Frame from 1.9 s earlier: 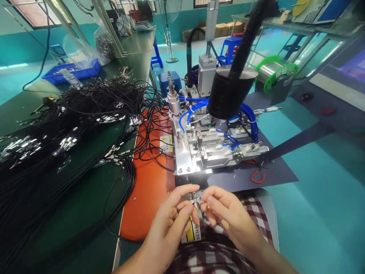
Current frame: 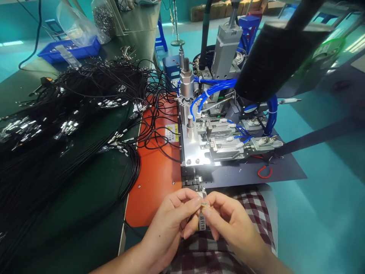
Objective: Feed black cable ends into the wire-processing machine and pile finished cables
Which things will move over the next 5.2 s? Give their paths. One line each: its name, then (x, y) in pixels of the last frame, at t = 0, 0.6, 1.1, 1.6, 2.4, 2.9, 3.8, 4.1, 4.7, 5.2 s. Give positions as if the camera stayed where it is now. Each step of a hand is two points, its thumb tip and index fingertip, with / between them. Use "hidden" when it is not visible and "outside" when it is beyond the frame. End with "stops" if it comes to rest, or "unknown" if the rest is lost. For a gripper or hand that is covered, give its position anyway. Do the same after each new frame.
black cable with stripped end: (202, 204) (199, 193) (199, 192) (202, 194) (200, 196) (202, 198) (203, 201) (203, 202) (200, 200) (201, 199)
left hand: (202, 197)/(202, 210) (199, 189)/(199, 195) (200, 189)/(199, 195) (203, 193)/(202, 195) (202, 192)/(199, 199) (205, 198)/(203, 201) (208, 201)/(198, 204) (204, 201)/(200, 207) (203, 196)/(198, 203) (204, 194)/(199, 202)
right hand: (199, 205)/(205, 216) (202, 195)/(203, 198) (203, 190)/(204, 195) (206, 193)/(207, 200) (204, 195)/(205, 204) (207, 198)/(208, 208) (206, 200)/(209, 211) (208, 200)/(209, 211) (202, 200)/(204, 205) (202, 200)/(204, 205)

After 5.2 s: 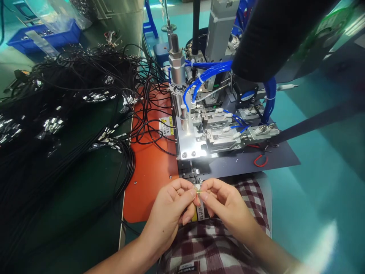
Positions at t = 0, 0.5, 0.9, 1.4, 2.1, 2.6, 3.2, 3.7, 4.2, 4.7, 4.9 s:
black cable with stripped end: (198, 192) (198, 192) (198, 191) (196, 191) (197, 191) (198, 192) (196, 190) (198, 188) (197, 174) stops
left hand: (201, 187)/(196, 195) (200, 190)/(197, 195) (200, 188)/(197, 196) (197, 187)/(197, 195) (198, 188)/(196, 196) (199, 189)/(195, 195) (197, 186)/(194, 195) (203, 191)/(196, 190) (189, 182)/(199, 175) (191, 180)/(195, 171) (191, 179)/(196, 171)
right hand: (199, 193)/(201, 198) (201, 191)/(202, 197) (203, 190)/(203, 191) (197, 192)/(200, 197) (199, 192)/(201, 197) (201, 192)/(203, 200) (198, 189)/(200, 195) (203, 184)/(206, 194) (202, 169)/(205, 177) (202, 168)/(203, 173) (202, 168)/(203, 174)

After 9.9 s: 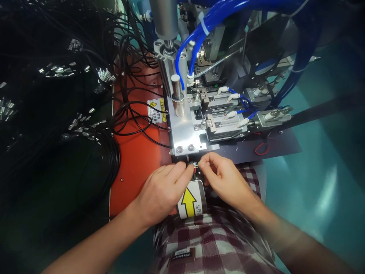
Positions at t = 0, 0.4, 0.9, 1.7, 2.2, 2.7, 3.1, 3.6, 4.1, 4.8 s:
left hand: (186, 179)/(193, 167) (186, 179)/(193, 167) (185, 179)/(193, 168) (184, 178)/(193, 167) (185, 178)/(193, 167) (186, 178)/(194, 166) (187, 179)/(193, 170) (185, 178)/(193, 169) (186, 177)/(193, 169) (181, 174)/(189, 168)
right hand: (200, 162)/(201, 171) (200, 163)/(201, 171) (200, 162)/(200, 165) (202, 162)/(201, 166) (198, 161)/(198, 165) (203, 166)/(202, 170) (194, 172)/(196, 177) (201, 166)/(201, 172) (197, 161)/(200, 168) (197, 159)/(199, 170)

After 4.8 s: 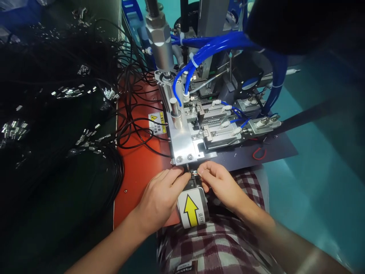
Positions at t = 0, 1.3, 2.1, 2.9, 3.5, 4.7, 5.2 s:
black cable with stripped end: (192, 174) (192, 172) (193, 167) (187, 185) (106, 236) (62, 258) (62, 258)
left hand: (182, 182)/(190, 176) (184, 189)/(192, 177) (187, 186)/(195, 174) (173, 202)/(181, 180) (162, 206)/(158, 186) (166, 193)/(161, 172) (117, 240)/(132, 214)

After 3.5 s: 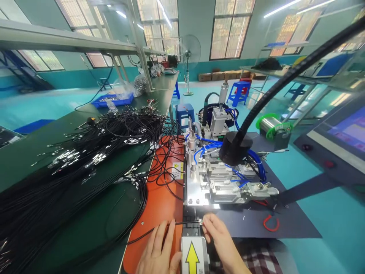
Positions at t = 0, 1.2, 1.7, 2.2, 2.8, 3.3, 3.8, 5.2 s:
black cable with stripped end: (155, 229) (139, 230) (139, 230) (139, 230) (139, 230) (139, 230) (139, 230) hidden
black cable with stripped end: hidden hidden hidden hidden (126, 227) (150, 213) hidden hidden
left hand: (171, 247)/(174, 222) (176, 236)/(177, 211) (143, 253)/(154, 237) (113, 248)/(127, 223) (113, 235)/(131, 207) (120, 221)/(134, 202) (136, 208)/(129, 205) unknown

